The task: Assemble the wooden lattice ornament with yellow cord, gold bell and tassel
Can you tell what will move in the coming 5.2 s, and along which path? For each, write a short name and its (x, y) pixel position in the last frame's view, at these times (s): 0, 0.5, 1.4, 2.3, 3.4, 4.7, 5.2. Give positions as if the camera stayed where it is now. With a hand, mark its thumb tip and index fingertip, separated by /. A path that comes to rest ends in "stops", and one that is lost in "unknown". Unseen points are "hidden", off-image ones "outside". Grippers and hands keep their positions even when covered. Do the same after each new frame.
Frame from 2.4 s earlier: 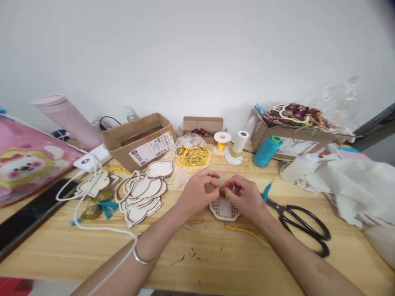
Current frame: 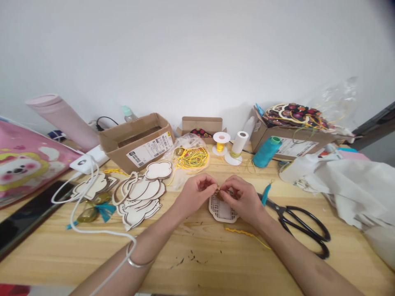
left hand: (216, 187)/(217, 188) (223, 193)/(222, 184) (216, 193)/(219, 192) (213, 197)/(216, 194) (217, 193)/(219, 190) (219, 194)/(220, 193) (215, 192)/(221, 192)
right hand: (222, 191)/(219, 191) (221, 190)/(217, 191) (223, 190)/(219, 193) (223, 191)/(219, 196) (225, 189)/(220, 191) (222, 188)/(223, 194) (226, 185)/(228, 191)

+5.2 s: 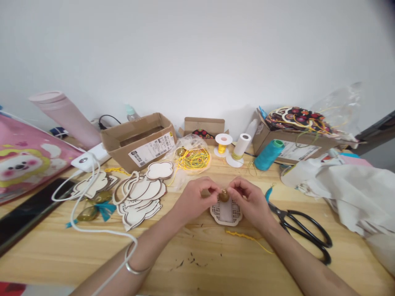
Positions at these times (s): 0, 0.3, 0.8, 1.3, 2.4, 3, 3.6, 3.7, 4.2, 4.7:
gold bell: (224, 196) (225, 198) (222, 197) (223, 198) (223, 198) (224, 199) (223, 196) (221, 196) (208, 198) (210, 198)
left hand: (216, 193)/(222, 194) (224, 197)/(227, 193) (221, 192)/(219, 191) (218, 190)/(218, 193) (217, 197)/(221, 197) (213, 199)/(216, 198) (218, 203)/(222, 193) (223, 205)/(223, 192) (217, 202)/(211, 201) (214, 205)/(215, 196)
right hand: (227, 187)/(229, 193) (224, 190)/(224, 196) (222, 192)/(220, 192) (224, 193)/(223, 195) (225, 193)/(223, 195) (226, 194)/(223, 198) (219, 206)/(218, 189) (218, 203)/(219, 187) (225, 193)/(221, 194) (225, 197)/(217, 191)

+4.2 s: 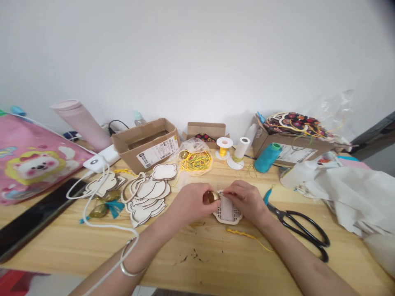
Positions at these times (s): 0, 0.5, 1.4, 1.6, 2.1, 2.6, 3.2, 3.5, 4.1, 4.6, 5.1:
gold bell: (210, 198) (212, 198) (215, 200) (214, 199) hidden hidden hidden (217, 197) (223, 196) stops
left hand: (218, 201)/(212, 201) (216, 204)/(217, 196) (215, 200)/(217, 191) (213, 201)/(215, 191) (214, 202)/(210, 188) (213, 194)/(209, 188) (210, 194)/(212, 191) (213, 196)/(212, 195) (203, 193)/(199, 204) (216, 198)/(217, 198) (217, 202)/(218, 204)
right hand: (226, 193)/(223, 195) (227, 197)/(219, 191) (213, 208)/(210, 194) (215, 206)/(213, 196) (214, 201)/(213, 199) (216, 198)/(213, 197) (216, 195)/(212, 195) (220, 193)/(216, 194) (224, 196)/(219, 197) (222, 195)/(218, 196) (220, 202)/(219, 202)

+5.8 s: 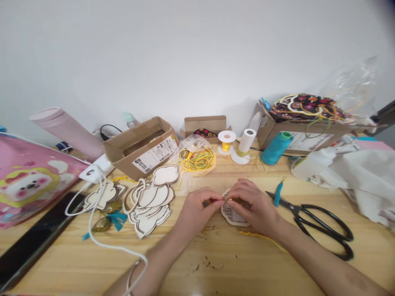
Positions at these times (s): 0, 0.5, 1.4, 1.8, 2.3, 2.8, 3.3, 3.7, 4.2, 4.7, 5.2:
left hand: (224, 202)/(225, 203) (226, 203)/(226, 206) (224, 197)/(226, 201) (226, 197)/(226, 202) (226, 196)/(225, 204) (225, 193)/(227, 203) (228, 198)/(227, 208) (226, 200)/(229, 200) (227, 196)/(230, 199) (229, 196)/(229, 199) (232, 197)/(237, 191)
right hand: (229, 200)/(226, 202) (231, 198)/(231, 202) (227, 202)/(226, 203) (229, 201)/(226, 198) (229, 200)/(228, 201) (231, 199)/(228, 197) (230, 202)/(224, 199) (230, 197)/(228, 198) (230, 195)/(226, 196) (230, 195)/(227, 201) (235, 193)/(230, 195)

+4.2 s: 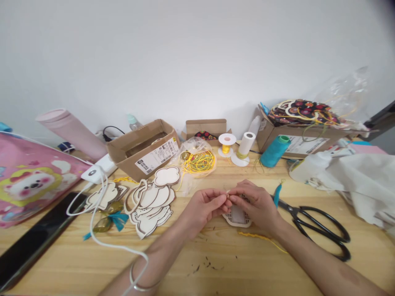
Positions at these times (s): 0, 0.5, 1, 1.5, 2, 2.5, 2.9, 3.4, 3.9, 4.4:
left hand: (228, 196)/(230, 199) (230, 196)/(229, 200) (232, 197)/(237, 192) (235, 194)/(237, 190) (233, 194)/(236, 191) (233, 194)/(235, 188) (233, 196)/(233, 191) (235, 197)/(235, 193) (232, 193)/(234, 192) (232, 193)/(231, 194)
right hand: (230, 196)/(227, 197) (231, 196)/(227, 201) (235, 193)/(230, 196) (233, 193)/(230, 193) (234, 193)/(231, 197) (235, 193)/(232, 194) (237, 197)/(233, 198) (239, 199)/(233, 202) (236, 196)/(232, 199) (237, 192)/(233, 192)

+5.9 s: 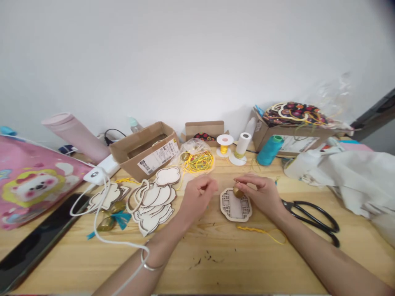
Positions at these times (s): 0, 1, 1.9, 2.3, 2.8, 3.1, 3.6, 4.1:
teal tassel: hidden (272, 192) (209, 205) hidden hidden hidden hidden hidden
left hand: (220, 185)/(221, 193) (283, 181)/(278, 180) (217, 187)/(215, 187) (222, 193)/(222, 196) (223, 194)/(223, 203) (224, 195)/(222, 203) (221, 196)/(225, 199) (222, 197)/(228, 197)

